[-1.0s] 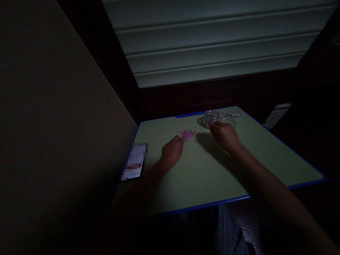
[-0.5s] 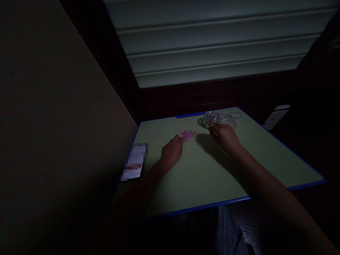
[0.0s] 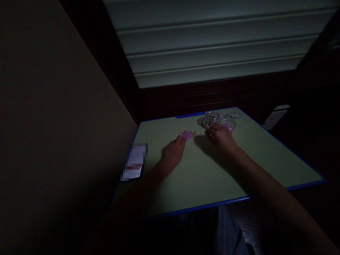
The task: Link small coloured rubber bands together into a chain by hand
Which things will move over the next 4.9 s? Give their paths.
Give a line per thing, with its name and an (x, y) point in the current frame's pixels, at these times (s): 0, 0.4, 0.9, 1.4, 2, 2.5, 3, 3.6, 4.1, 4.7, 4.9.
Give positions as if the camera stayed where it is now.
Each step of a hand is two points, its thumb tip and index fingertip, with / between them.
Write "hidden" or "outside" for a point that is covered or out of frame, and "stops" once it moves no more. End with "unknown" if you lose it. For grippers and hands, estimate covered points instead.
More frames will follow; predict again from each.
right hand: (208, 134)/(206, 134) (202, 138)/(200, 137) (199, 142)/(198, 142) (226, 124)/(226, 123) (200, 144)/(200, 144) (212, 135)/(209, 134) (232, 123)/(230, 124) (203, 138)/(203, 140) stops

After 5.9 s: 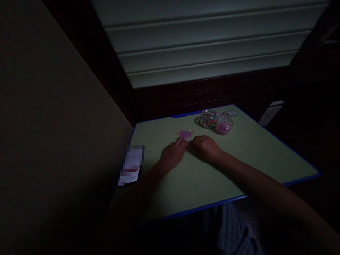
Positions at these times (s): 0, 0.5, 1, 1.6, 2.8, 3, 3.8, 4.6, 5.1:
left hand: (186, 145)/(186, 145) (183, 144)/(183, 143) (181, 144)/(182, 145) (183, 145)/(184, 144) (178, 141)/(180, 143) (178, 141)/(179, 141) (175, 141)/(177, 143) (183, 147)/(186, 144) (184, 146)/(185, 144)
right hand: (192, 146)/(191, 146) (224, 120)/(223, 121) (220, 122)/(218, 120) (195, 142)/(193, 138) (220, 124)/(218, 125) (217, 126)/(215, 127) (208, 132)/(208, 134) (195, 144)/(190, 141) (203, 136)/(202, 136)

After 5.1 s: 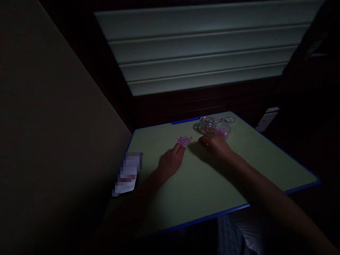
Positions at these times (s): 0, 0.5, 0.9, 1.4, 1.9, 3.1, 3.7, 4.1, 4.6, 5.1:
left hand: (183, 152)/(185, 150) (175, 146)/(176, 147) (178, 150)/(177, 149) (177, 149)/(176, 150) (178, 150)/(178, 152) (175, 151)/(176, 150) (179, 147)/(179, 149) (185, 153)/(184, 153) (181, 150)/(180, 150) (178, 150)/(180, 148)
right hand: (203, 142)/(201, 142) (225, 127)/(224, 126) (217, 129)/(217, 129) (208, 136)/(206, 134) (208, 136)/(207, 135) (198, 146)/(197, 146) (196, 149)/(194, 147) (192, 154)/(188, 152) (226, 128)/(226, 130) (219, 129)/(219, 129)

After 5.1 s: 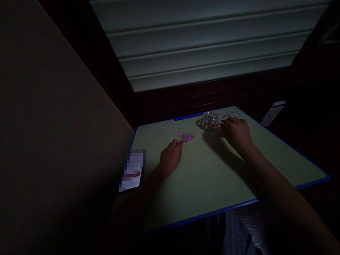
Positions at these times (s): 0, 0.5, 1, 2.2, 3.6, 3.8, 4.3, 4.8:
right hand: (223, 125)/(223, 125) (209, 134)/(207, 134) (198, 146)/(196, 146) (200, 145)/(198, 145) (215, 129)/(213, 128) (206, 137)/(203, 134) (197, 148)/(196, 148) (196, 150)/(195, 148)

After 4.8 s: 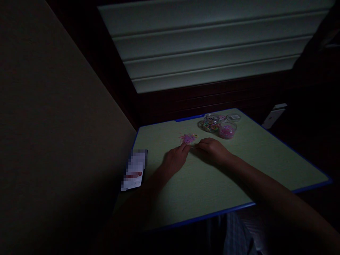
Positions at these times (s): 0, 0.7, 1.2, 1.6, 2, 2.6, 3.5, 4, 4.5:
left hand: (186, 152)/(189, 148) (185, 151)/(188, 148) (182, 147)/(183, 146) (181, 145)/(180, 146) (183, 145)/(181, 147) (181, 144)/(181, 145) (188, 152)/(191, 149) (187, 151)/(189, 150) (186, 148)/(186, 147)
right hand: (198, 151)/(196, 149) (229, 126)/(229, 128) (227, 126)/(226, 127) (203, 146)/(202, 146) (203, 146)/(203, 146) (203, 144)/(202, 145) (198, 148)/(196, 148) (226, 127)/(227, 129) (233, 125)/(234, 126)

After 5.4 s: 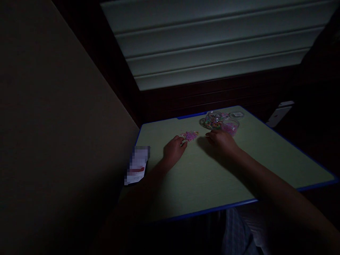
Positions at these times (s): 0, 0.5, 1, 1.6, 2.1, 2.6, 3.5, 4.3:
left hand: (186, 142)/(185, 141) (188, 138)/(187, 137) (188, 138)/(188, 139) (188, 138)/(189, 138) (194, 144)/(196, 142) (193, 142)/(194, 140) (187, 138)/(188, 137) (188, 139)/(188, 137)
right hand: (208, 138)/(206, 136) (209, 137)/(208, 136) (210, 136)/(210, 139) (209, 137)/(209, 139) (203, 143)/(202, 142) (224, 127)/(223, 127) (224, 125)/(225, 127) (215, 131)/(214, 131)

